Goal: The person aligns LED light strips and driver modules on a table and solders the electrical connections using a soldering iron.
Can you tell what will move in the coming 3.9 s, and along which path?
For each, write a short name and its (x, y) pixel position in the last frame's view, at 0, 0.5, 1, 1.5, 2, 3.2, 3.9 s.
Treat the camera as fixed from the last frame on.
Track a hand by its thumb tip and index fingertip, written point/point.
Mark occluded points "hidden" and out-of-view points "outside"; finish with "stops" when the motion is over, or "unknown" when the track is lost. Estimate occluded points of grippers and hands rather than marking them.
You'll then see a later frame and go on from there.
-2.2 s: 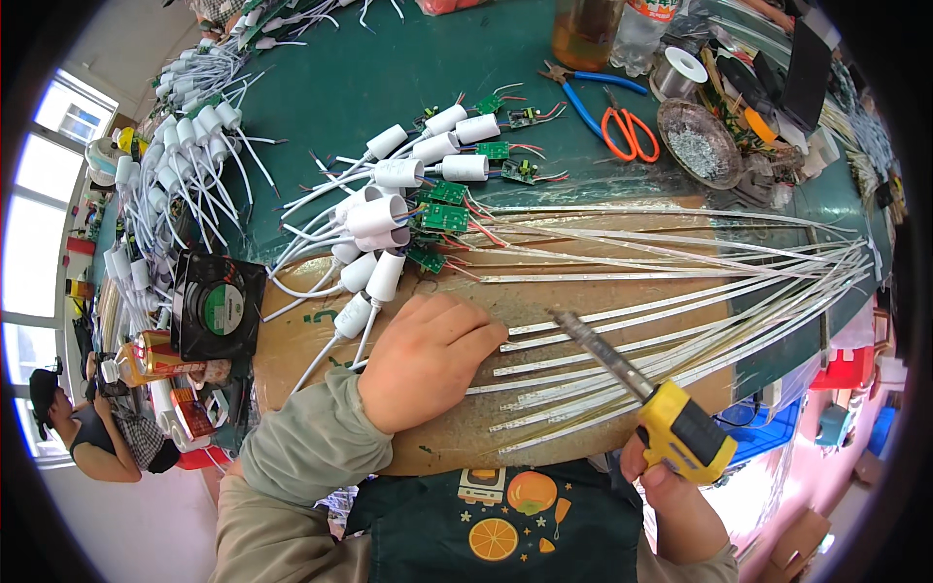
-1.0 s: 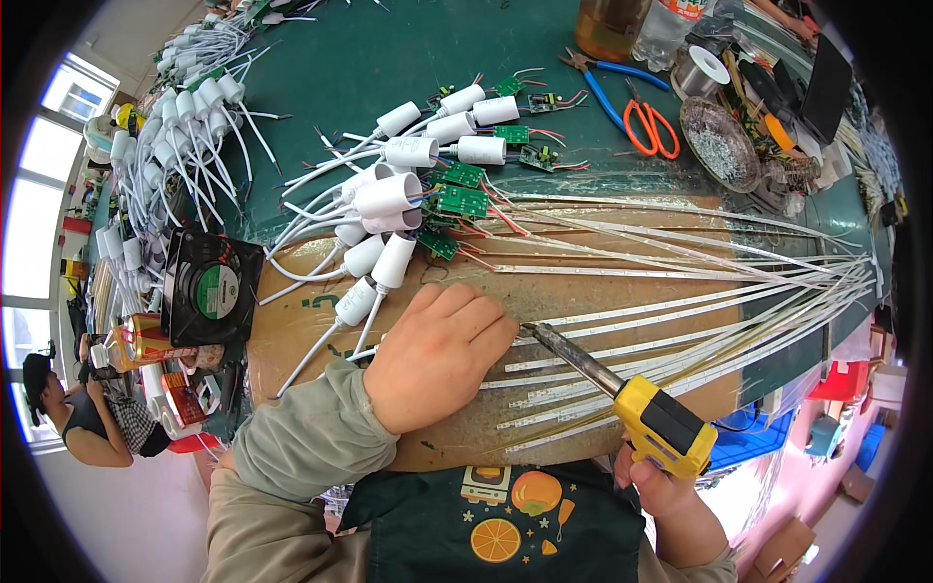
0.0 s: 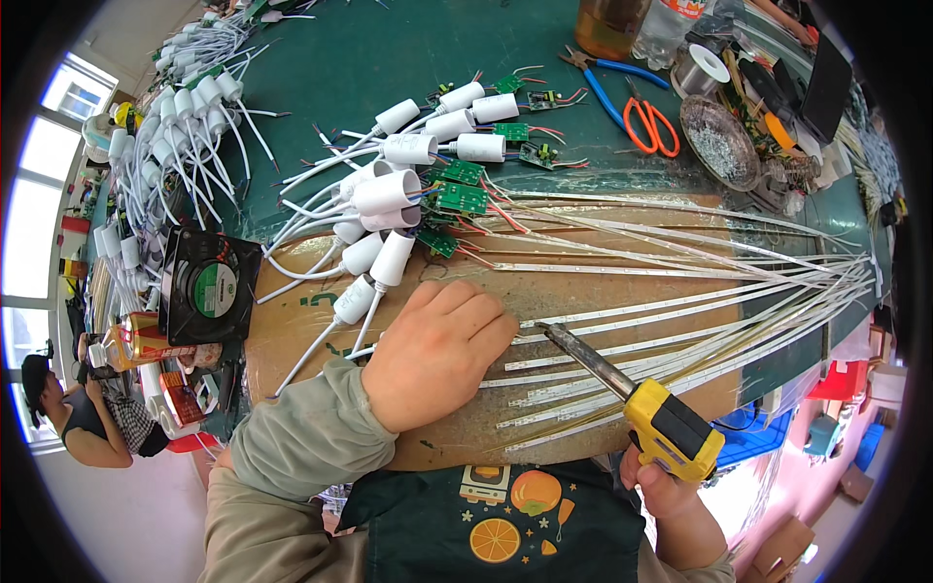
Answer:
yellow soldering iron gun: (662, 420) (663, 421) (661, 420) (657, 418) (657, 417) (657, 416) (714, 400)
right hand: (634, 470)/(631, 456) (635, 467)/(630, 453) (632, 468)/(628, 457) (630, 468)/(627, 450) (630, 470)/(626, 445) (629, 476)/(631, 421) (682, 455)/(677, 391)

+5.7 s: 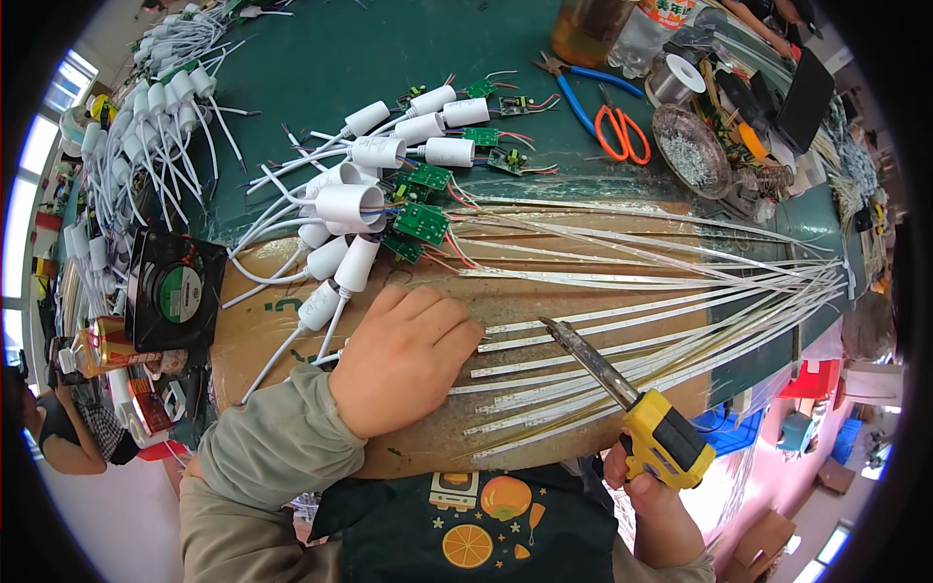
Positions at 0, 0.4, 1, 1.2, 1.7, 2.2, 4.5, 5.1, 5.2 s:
yellow soldering iron gun: (659, 430) (645, 434) (644, 427) (643, 426) (643, 427) (640, 429) (629, 421) stops
right hand: (631, 487)/(626, 422) (616, 482)/(610, 474) (614, 480)/(612, 421) (612, 476)/(610, 450) (612, 478)/(611, 421) (604, 484)/(610, 422) (603, 480)/(596, 419) stops

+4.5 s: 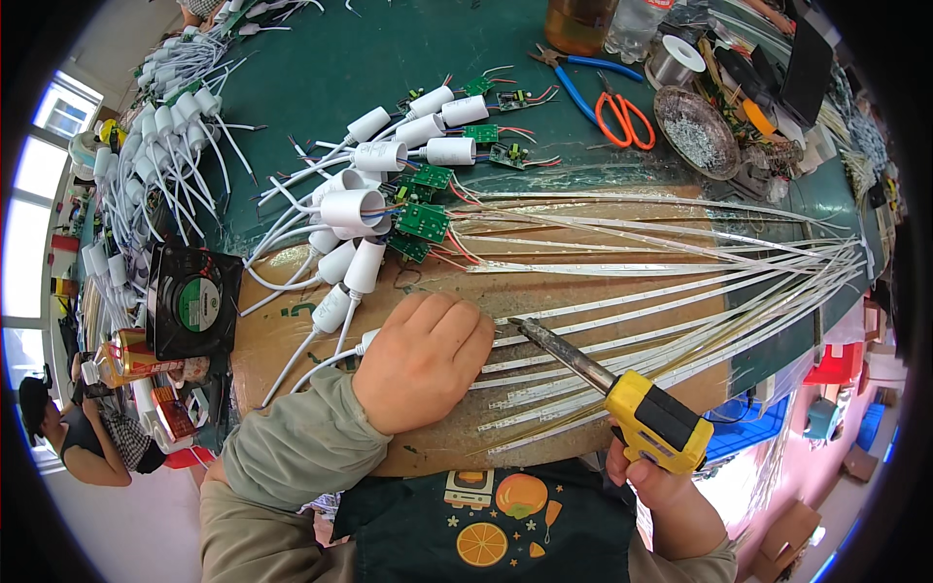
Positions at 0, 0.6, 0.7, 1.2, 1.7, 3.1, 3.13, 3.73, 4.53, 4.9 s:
yellow soldering iron gun: (646, 414) (643, 413) (643, 412) (642, 412) (646, 411) (661, 411) (665, 410) (726, 354) stops
white LED light strip: (671, 290) (671, 290) (671, 290) (671, 290) (671, 290) (671, 290) (671, 290) (671, 290) (673, 290) (667, 270)
left hand: (473, 354)/(483, 322) (470, 352)/(483, 323) (472, 353)/(483, 323) (469, 345)/(485, 326) (483, 332)/(487, 321) (482, 330)/(484, 316) (482, 330)/(484, 316) (483, 331)/(485, 318) (453, 363)/(468, 337) (413, 291)/(427, 264)
right hand: (619, 476)/(613, 413) (616, 478)/(614, 414) (615, 476)/(614, 414) (614, 472)/(614, 412) (617, 471)/(617, 411) (635, 474)/(624, 415) (642, 472)/(628, 417) (707, 409)/(682, 345) stops

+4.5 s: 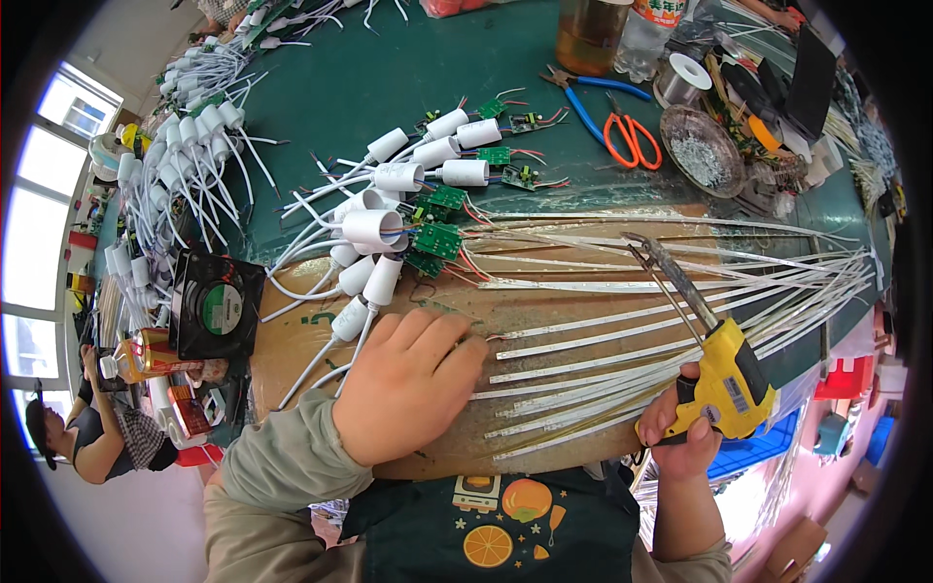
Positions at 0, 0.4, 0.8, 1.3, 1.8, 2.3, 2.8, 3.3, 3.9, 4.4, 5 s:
yellow soldering iron gun: (727, 370) (727, 371) (728, 371) (729, 367) (727, 369) (733, 364) (730, 363) (733, 364) (714, 398) (652, 443) (642, 442)
white socket with driver board: (466, 172) (466, 172) (466, 172) (481, 172) (348, 201) (392, 343) (381, 347) (375, 355) (379, 362) stops
white LED light strip: (676, 306) (671, 287) stops
left hand: (464, 373)/(478, 349) (427, 305)/(441, 279) (428, 163)/(420, 139) (480, 188)/(488, 163) (275, 211)/(306, 175) (473, 380)/(505, 358) (472, 362)/(493, 344) (488, 359)/(499, 342) (474, 372)/(494, 357) stops
right hand: (705, 424)/(684, 359) (703, 426)/(681, 361) (701, 425)/(682, 361) (701, 420)/(684, 358) (701, 422)/(680, 358) (705, 420)/(687, 352) (703, 412)/(683, 353) (706, 413)/(685, 354) (677, 461)/(669, 379) (617, 496)/(615, 482) (610, 499)/(609, 452)

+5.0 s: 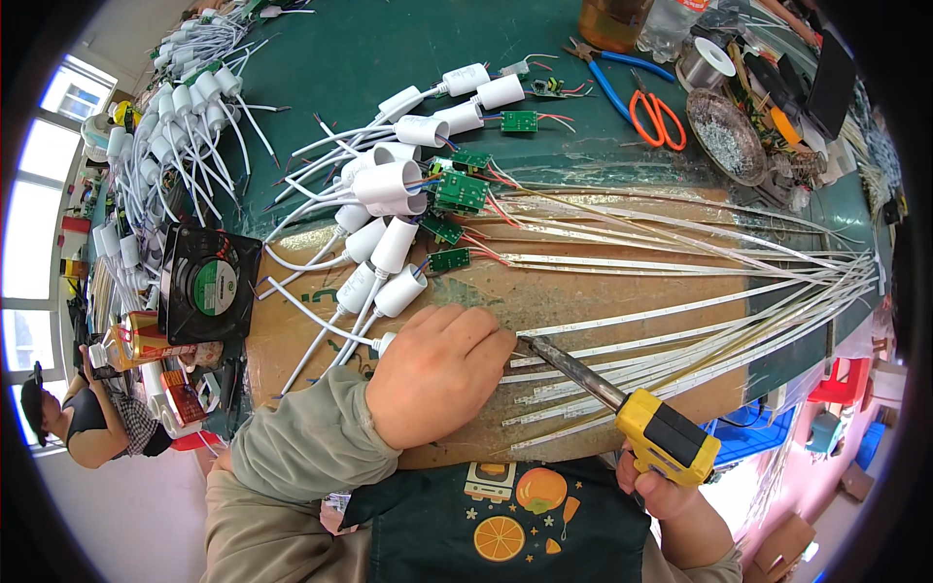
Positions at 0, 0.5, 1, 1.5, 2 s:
right hand: (625, 489)/(623, 439) (638, 478)/(629, 459) (635, 476)/(627, 453) (631, 481)/(631, 423) (628, 487)/(632, 424)

